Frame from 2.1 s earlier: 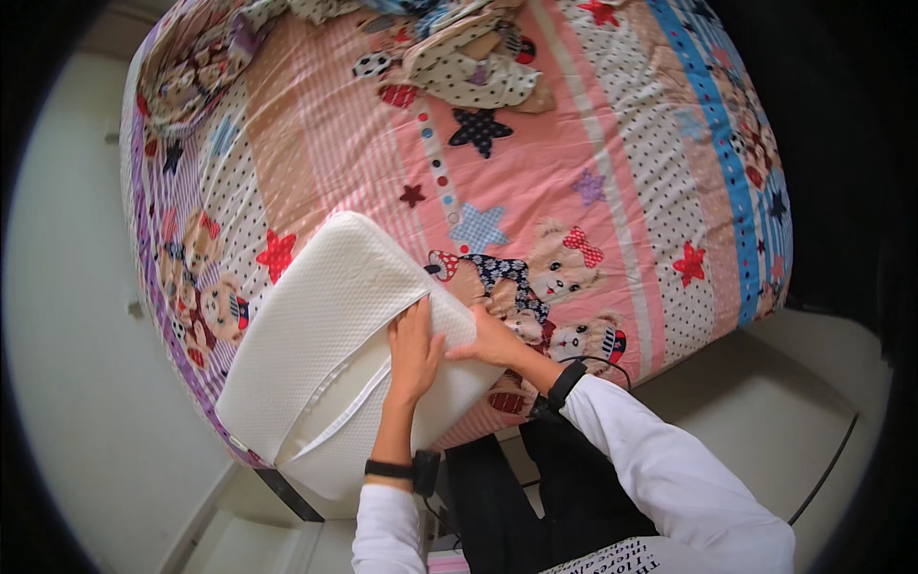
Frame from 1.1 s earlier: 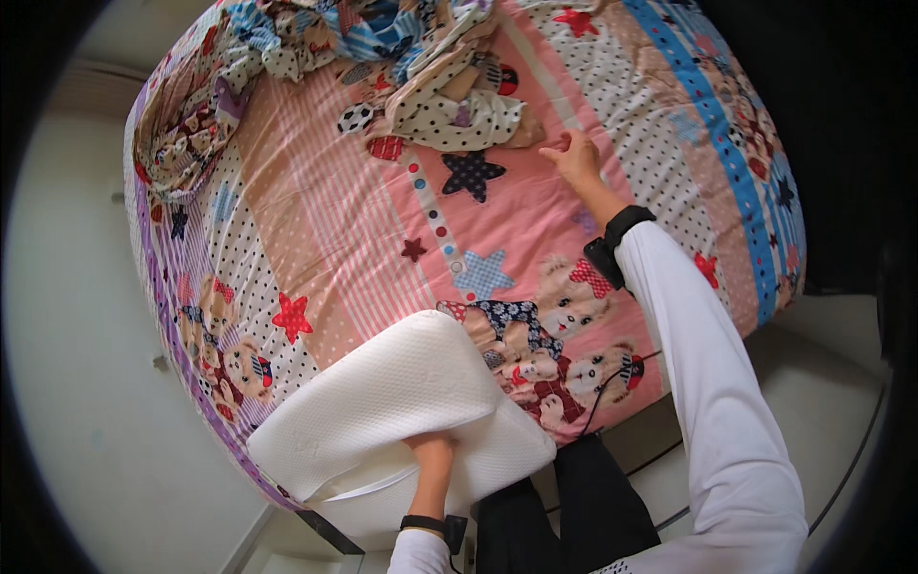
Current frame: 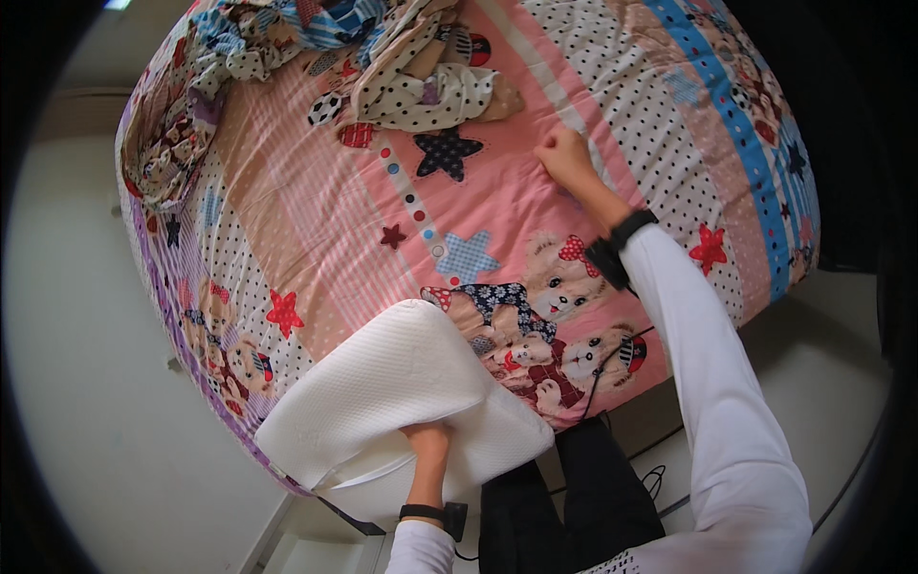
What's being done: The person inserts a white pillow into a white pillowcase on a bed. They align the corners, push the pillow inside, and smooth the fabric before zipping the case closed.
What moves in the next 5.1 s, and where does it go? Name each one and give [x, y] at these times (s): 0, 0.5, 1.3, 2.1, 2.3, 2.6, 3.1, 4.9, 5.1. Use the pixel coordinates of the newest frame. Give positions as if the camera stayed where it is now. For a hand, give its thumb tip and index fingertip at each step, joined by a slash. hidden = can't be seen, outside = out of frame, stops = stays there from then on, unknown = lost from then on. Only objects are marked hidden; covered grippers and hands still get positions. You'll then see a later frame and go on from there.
white pillow in zippered pillowcase: [399, 412] [391, 407] [371, 488] [581, 481] [732, 415] [764, 130] [721, 134] [690, 266] [682, 261]
left hand: [450, 426]/[428, 400] [443, 427]/[423, 397] [375, 513]/[401, 497] [366, 524]/[382, 485] [543, 540]/[605, 373] [877, 352]/[874, 298] [412, 508]/[411, 502] [594, 298]/[579, 249] [648, 297]/[656, 245]
right hand: [541, 150]/[548, 155] [644, 462]/[651, 452] [447, 520]/[446, 489] [701, 441]/[723, 407] [766, 400]/[767, 369] [825, 269]/[823, 259] [712, 267]/[727, 249] [740, 321]/[761, 295] [690, 305]/[713, 265]

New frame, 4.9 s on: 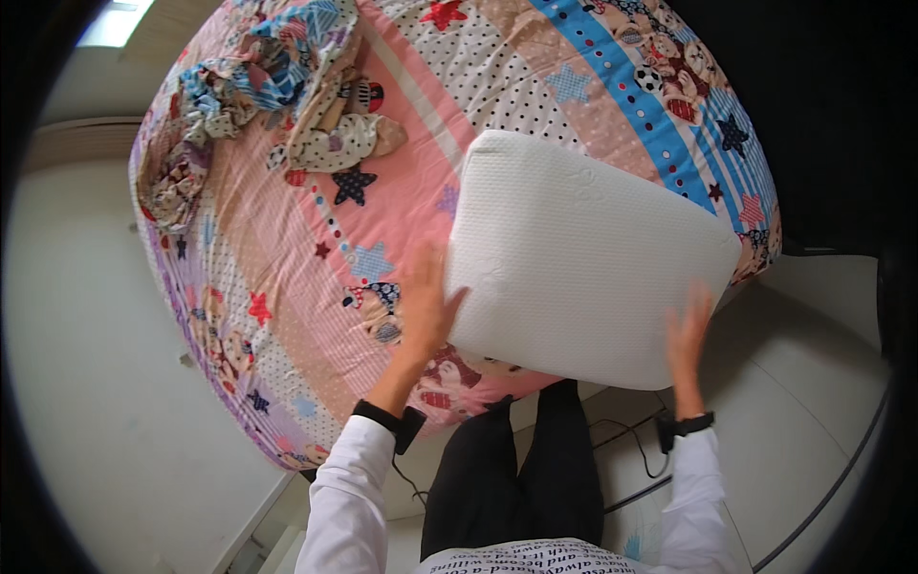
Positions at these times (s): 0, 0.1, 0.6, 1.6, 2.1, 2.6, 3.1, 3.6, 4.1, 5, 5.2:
white pillow in zippered pillowcase: [581, 261] [576, 257] [567, 253] [567, 246] [578, 256] [581, 258] [583, 262] [595, 269] [620, 134] [547, 137] [543, 136]
left hand: [468, 292]/[446, 251] [533, 292]/[530, 243] [531, 280]/[524, 239] [554, 304]/[552, 265] [473, 279]/[448, 243] [474, 266]/[447, 231] [493, 322]/[483, 285] [464, 315]/[473, 306] [523, 189]/[487, 172] [507, 270]/[496, 262] [504, 271]/[493, 265]
right hand: [669, 318]/[693, 290] [598, 300]/[620, 260] [583, 281]/[609, 243] [498, 207]/[499, 162] [618, 231]/[637, 199] [645, 244]/[663, 211] [636, 344]/[668, 319] [678, 359]/[677, 347] [667, 277]/[659, 268] [690, 129]/[700, 143] [708, 136]/[706, 140]

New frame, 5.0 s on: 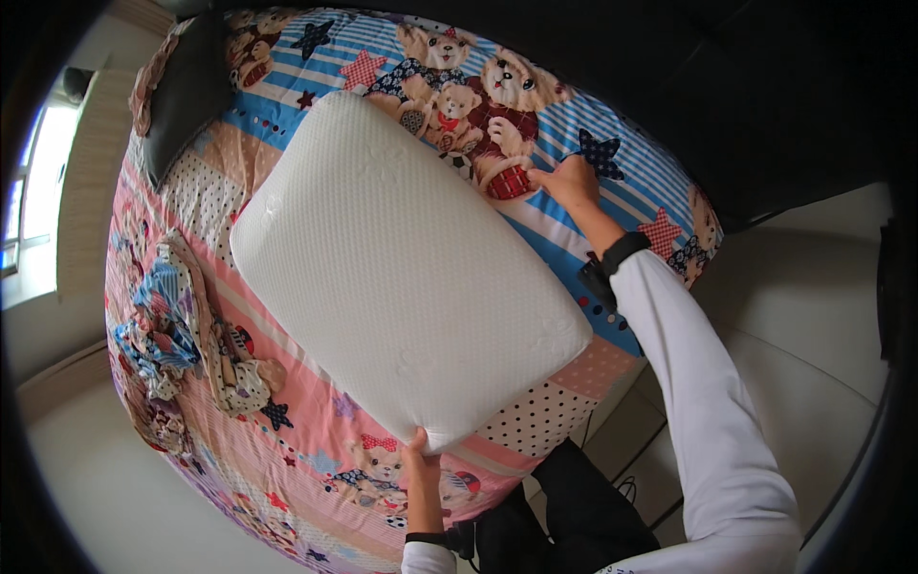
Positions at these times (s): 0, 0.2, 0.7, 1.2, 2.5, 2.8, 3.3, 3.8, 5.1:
white pillow in zippered pillowcase: [402, 273] [398, 273] [407, 272] [433, 279] [512, 206] [512, 205] [518, 212] [533, 210] [420, 326]
pink teddy bear bedsheet: [301, 366] [301, 366] [301, 366] [301, 366] [301, 366] [301, 366] [360, 321] [373, 323] [474, 259]
left hand: [421, 430]/[415, 418] [419, 432]/[414, 420] [418, 429]/[418, 420] [460, 426]/[458, 406] [467, 447]/[455, 422] [563, 374]/[549, 324] [535, 376]/[519, 329] [558, 376]/[537, 324] [723, 268]/[693, 228]
right hand: [536, 174]/[556, 180] [560, 168]/[561, 172] [681, 414]/[684, 407] [543, 320]/[543, 301] [677, 234]/[706, 207] [668, 222]/[683, 186] [689, 303]/[659, 274] [716, 291]/[723, 287] [744, 281]/[723, 257]

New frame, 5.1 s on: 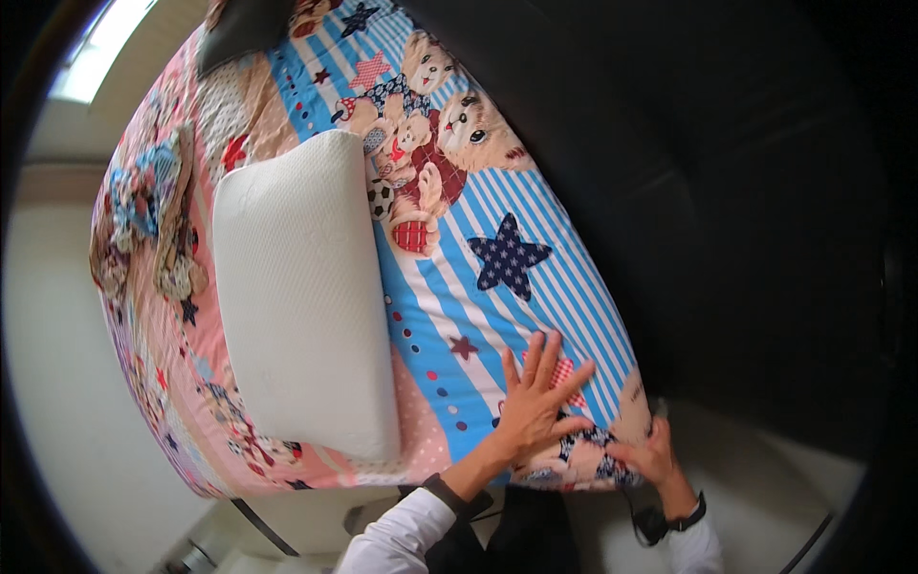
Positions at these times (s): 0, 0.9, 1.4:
pink teddy bear bedsheet: [402, 273] [421, 291] [480, 289]
left hand: [592, 422]/[588, 365] [618, 367]/[616, 330] [603, 452]/[611, 432]
right hand: [610, 447]/[611, 411] [603, 432]/[621, 391] [629, 290]/[642, 287]

